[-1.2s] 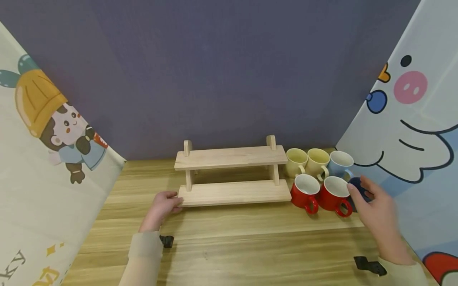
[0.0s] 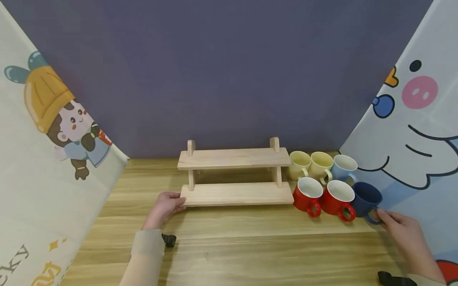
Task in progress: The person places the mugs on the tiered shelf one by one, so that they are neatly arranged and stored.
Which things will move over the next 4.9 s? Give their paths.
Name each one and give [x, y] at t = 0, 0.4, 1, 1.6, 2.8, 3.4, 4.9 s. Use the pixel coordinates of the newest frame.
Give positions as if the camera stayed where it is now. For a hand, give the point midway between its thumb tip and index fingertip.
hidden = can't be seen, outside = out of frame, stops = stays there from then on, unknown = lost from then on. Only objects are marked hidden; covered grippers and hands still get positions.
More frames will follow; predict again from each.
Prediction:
dark blue mug: [366, 199] [364, 199] [365, 199] [377, 185] [298, 152] [272, 143] [265, 145]
right hand: [385, 213] [374, 215] [377, 215] [389, 202] [309, 163] [277, 151] [271, 154]

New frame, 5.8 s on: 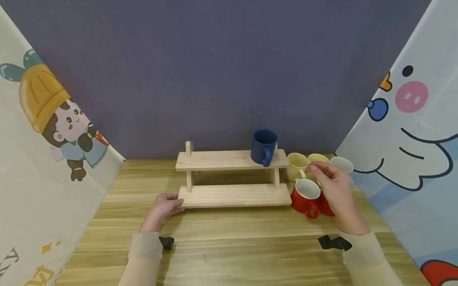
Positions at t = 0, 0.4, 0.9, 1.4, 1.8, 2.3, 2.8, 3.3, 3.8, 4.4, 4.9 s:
red mug with white inside: [326, 207] [326, 207] [326, 207] [328, 196] [329, 197] [333, 195] [335, 175] [312, 156] [286, 137] [247, 132] [232, 143]
right hand: [314, 166] [342, 180] [353, 205] [347, 211] [346, 213] [352, 212] [353, 194] [332, 171] [303, 151] [257, 141] [236, 152]

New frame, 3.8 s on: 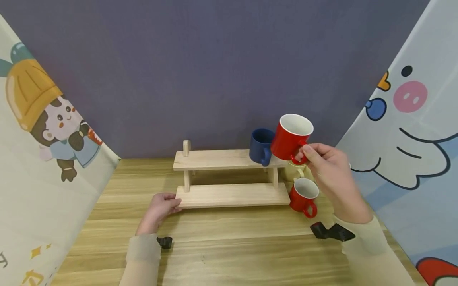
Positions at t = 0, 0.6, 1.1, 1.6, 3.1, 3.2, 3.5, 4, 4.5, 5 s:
red mug with white inside: [292, 137] [249, 131] [232, 142] stops
right hand: [304, 150] [257, 141] [235, 151] [232, 151] [234, 154] [236, 154] [241, 154] [275, 156] [309, 169] [322, 180]

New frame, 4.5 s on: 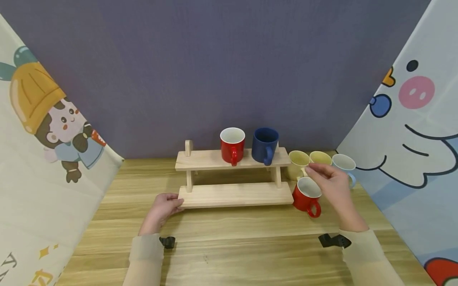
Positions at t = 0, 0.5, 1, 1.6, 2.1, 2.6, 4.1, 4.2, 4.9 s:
red mug with white inside: [307, 194] [307, 194] [307, 194] [307, 194] [305, 195] [306, 195] [310, 158] [311, 154] [271, 138]
right hand: [312, 168] [326, 179] [330, 190] [321, 203] [318, 208] [316, 209] [321, 166] [322, 163] [280, 147]

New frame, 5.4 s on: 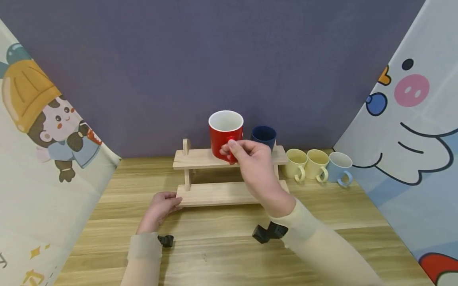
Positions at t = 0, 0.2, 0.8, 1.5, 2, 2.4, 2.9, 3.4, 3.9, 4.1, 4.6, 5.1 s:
red mug with white inside: [226, 134] [214, 134] [194, 142] [196, 144] stops
right hand: [228, 144] [215, 145] [190, 151] [191, 151] [192, 153] [193, 155] [198, 158] [220, 158] [272, 149] [290, 149] [313, 158] [312, 170]

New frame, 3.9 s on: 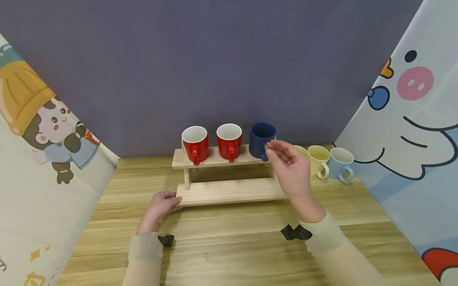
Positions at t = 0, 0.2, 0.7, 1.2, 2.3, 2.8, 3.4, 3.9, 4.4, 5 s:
pale yellow mug: [301, 151] [301, 151] [301, 151] [301, 151] [293, 160] [292, 159] [300, 152] hidden hidden [271, 188]
right hand: [272, 148] [290, 147] [314, 155] [313, 167] [302, 168] [303, 163] [312, 153] [317, 162] [306, 184] [282, 196]

